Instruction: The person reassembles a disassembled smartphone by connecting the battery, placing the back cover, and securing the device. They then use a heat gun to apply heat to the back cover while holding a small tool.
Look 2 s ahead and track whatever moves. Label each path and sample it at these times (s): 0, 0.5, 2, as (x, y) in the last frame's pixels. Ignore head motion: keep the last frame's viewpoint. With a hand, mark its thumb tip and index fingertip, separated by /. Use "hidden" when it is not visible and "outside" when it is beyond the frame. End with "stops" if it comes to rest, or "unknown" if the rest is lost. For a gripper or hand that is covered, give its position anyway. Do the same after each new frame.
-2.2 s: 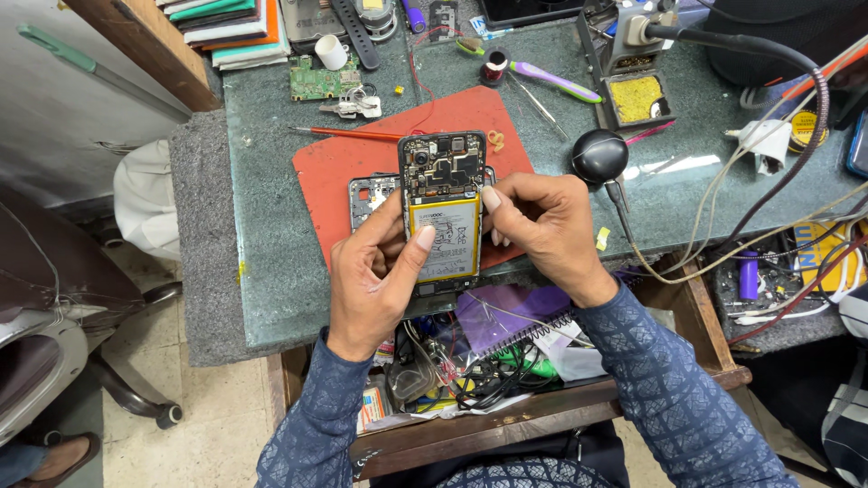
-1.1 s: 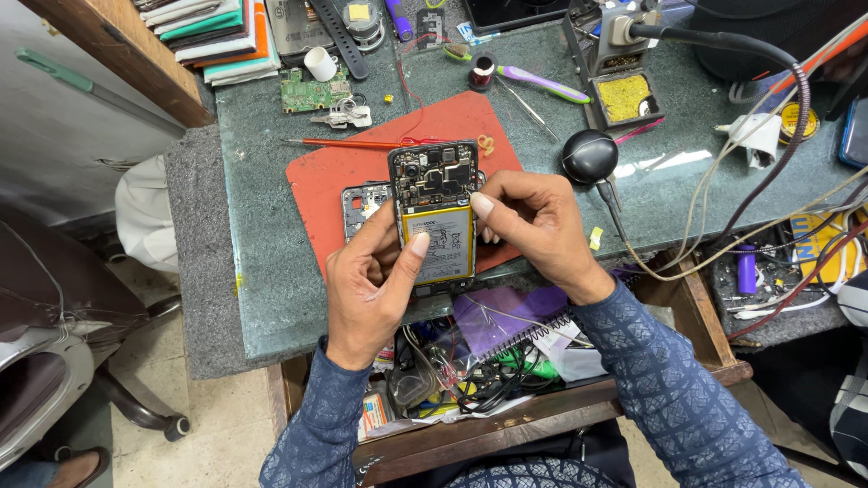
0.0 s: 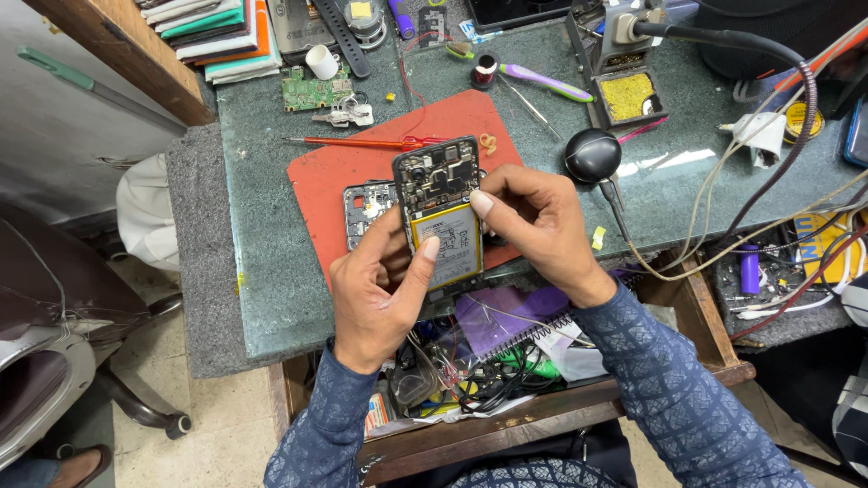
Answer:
opened smartphone body with yellow-edged battery: (442, 217) (425, 258) (419, 262)
left hand: (432, 245)/(416, 199) (431, 244)/(386, 202) (434, 242)/(384, 210)
right hand: (476, 202)/(476, 210) (455, 241)/(454, 239) (454, 246)/(457, 248)

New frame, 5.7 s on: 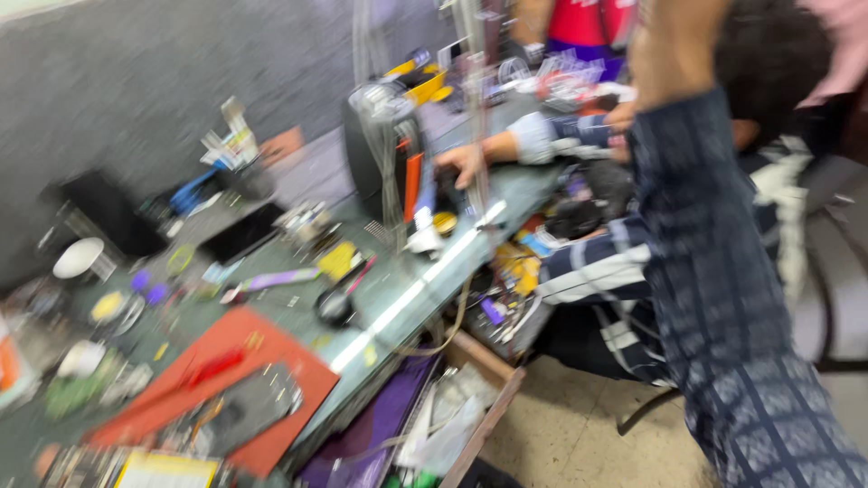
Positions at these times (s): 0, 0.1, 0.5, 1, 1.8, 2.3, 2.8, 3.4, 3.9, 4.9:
opened smartphone body with yellow-edged battery: (142, 470) outside outside outside outside outside outside outside (172, 459) (203, 462)
black phone midframe: (228, 418) (228, 418) (244, 412) (254, 406) (249, 416) (252, 411) (250, 405) (209, 381) (212, 372) (211, 450)
left hand: (68, 464)/(96, 400) outside/(65, 437) outside/(54, 459) outside/(37, 466) outside/(42, 472) outside/(52, 470) outside/(49, 477) (104, 435)/(97, 387) outside/(82, 451) outside/(83, 481)

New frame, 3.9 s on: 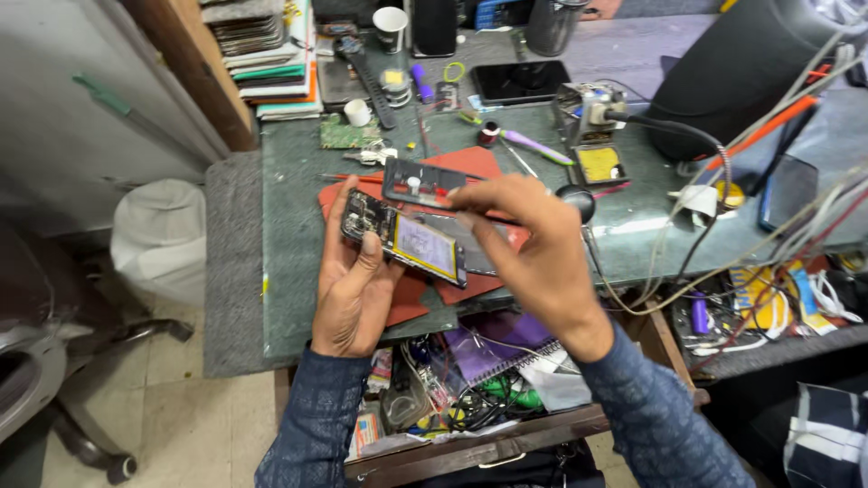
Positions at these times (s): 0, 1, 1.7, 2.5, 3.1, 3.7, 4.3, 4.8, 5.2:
opened smartphone body with yellow-edged battery: (404, 239) (397, 255) (400, 253) (406, 253) (397, 246) (391, 255) (403, 259) (409, 274) (417, 268)
black phone midframe: (445, 190) (390, 246) (389, 245) (401, 250) (407, 252) (408, 250) (404, 257) (407, 272) (415, 268)
dark grey phone back cover: (468, 244) (468, 244) (468, 244) (468, 244) (468, 244) (468, 244) (451, 239) (447, 236) (447, 217)
red plastic box with grey latch: hidden hidden outside (813, 181) (503, 10) (492, 47) (492, 47) (492, 47) hidden
left hand: (364, 239)/(350, 185) (351, 250)/(324, 207) (374, 237)/(339, 203) (381, 243)/(350, 206) (377, 237)/(346, 201) (370, 239)/(338, 202) (360, 246)/(329, 211) (390, 319)/(371, 236) (396, 315)/(383, 218)
right hand: (470, 219)/(460, 197) outside outside (749, 198)/(862, 130) outside (434, 165)/(430, 79) (474, 287)/(465, 201) (490, 275)/(481, 192) (488, 250)/(488, 179)

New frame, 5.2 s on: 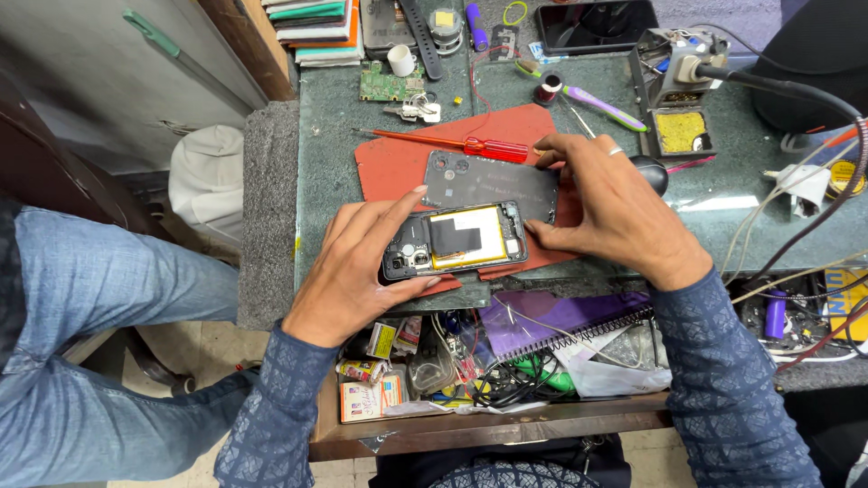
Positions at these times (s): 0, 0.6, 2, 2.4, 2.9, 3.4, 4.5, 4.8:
opened smartphone body with yellow-edged battery: (453, 241) (481, 225) (493, 224) (487, 224) (485, 224) (478, 224) stops
black phone midframe: (452, 239) (481, 222) (490, 223) (484, 223) (483, 223) (476, 221) stops
dark grey phone back cover: (491, 186) (513, 142) stops
left hand: (427, 288)/(419, 184) (457, 269)/(448, 164) (481, 270)/(483, 195) (481, 271)/(472, 203) (461, 268)/(449, 214) (455, 265)/(446, 218) (446, 270)/(445, 222) (447, 271)/(444, 226)
right hand: (534, 226)/(542, 145) (537, 202)/(548, 147) (519, 241)/(515, 175) (535, 233)/(528, 163) (509, 249)/(508, 216) (484, 283)/(471, 239) stops

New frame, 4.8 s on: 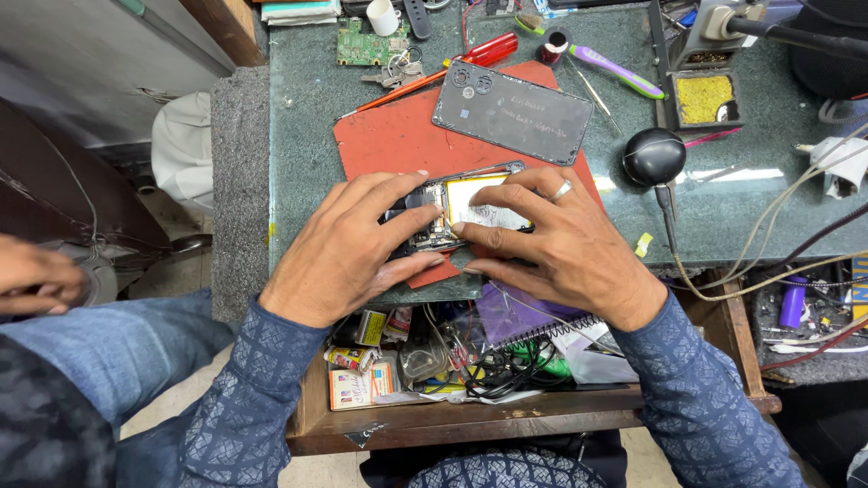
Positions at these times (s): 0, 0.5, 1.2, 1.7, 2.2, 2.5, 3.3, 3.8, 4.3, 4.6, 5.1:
left hand: (433, 262)/(429, 213) (434, 259)/(430, 214) (435, 260)/(440, 195) (444, 253)/(455, 187) (447, 255)/(457, 189) (447, 255)/(461, 181) (420, 266)/(412, 150) (423, 260)/(410, 177) (408, 265)/(378, 213) (399, 268)/(377, 239) (408, 268)/(394, 233)
right hand: (476, 273)/(461, 230) (475, 272)/(461, 229) (471, 269)/(462, 222) (475, 256)/(474, 232) (475, 252)/(479, 231) (517, 238)/(511, 161) (503, 252)/(496, 161) (504, 252)/(497, 165) (502, 245)/(503, 162) (502, 238)/(508, 157) (502, 229)/(518, 145)

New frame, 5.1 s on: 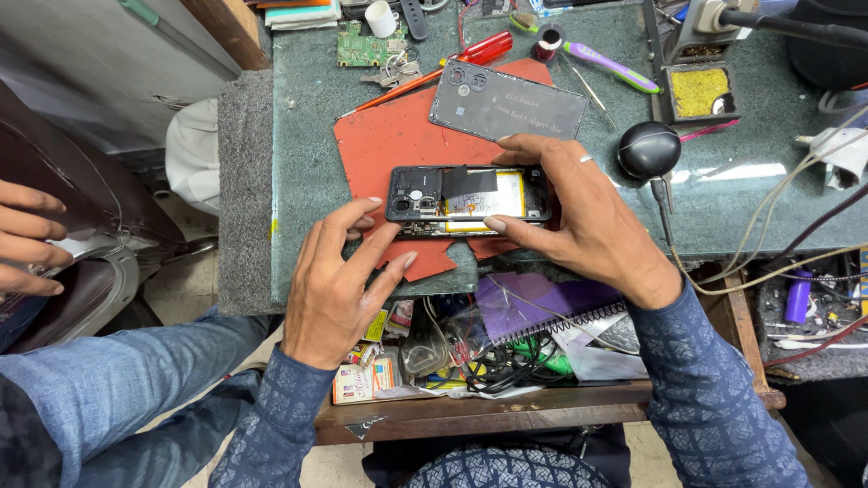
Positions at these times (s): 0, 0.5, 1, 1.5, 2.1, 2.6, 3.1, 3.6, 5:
left hand: (405, 261)/(391, 227) (395, 263)/(379, 226) (408, 246)/(391, 168) (405, 244)/(395, 172) (404, 240)/(390, 186) (396, 233)/(389, 199) (392, 223)/(388, 205) (404, 224)/(410, 184) (435, 219)/(442, 191)
right hand: (496, 222)/(509, 138) (495, 229)/(508, 141) (494, 242)/(497, 151) (499, 242)/(496, 156) (495, 244)/(493, 160) (491, 251)/(501, 223) (488, 249)/(504, 228) (485, 242)/(490, 202) (513, 215)/(509, 192)

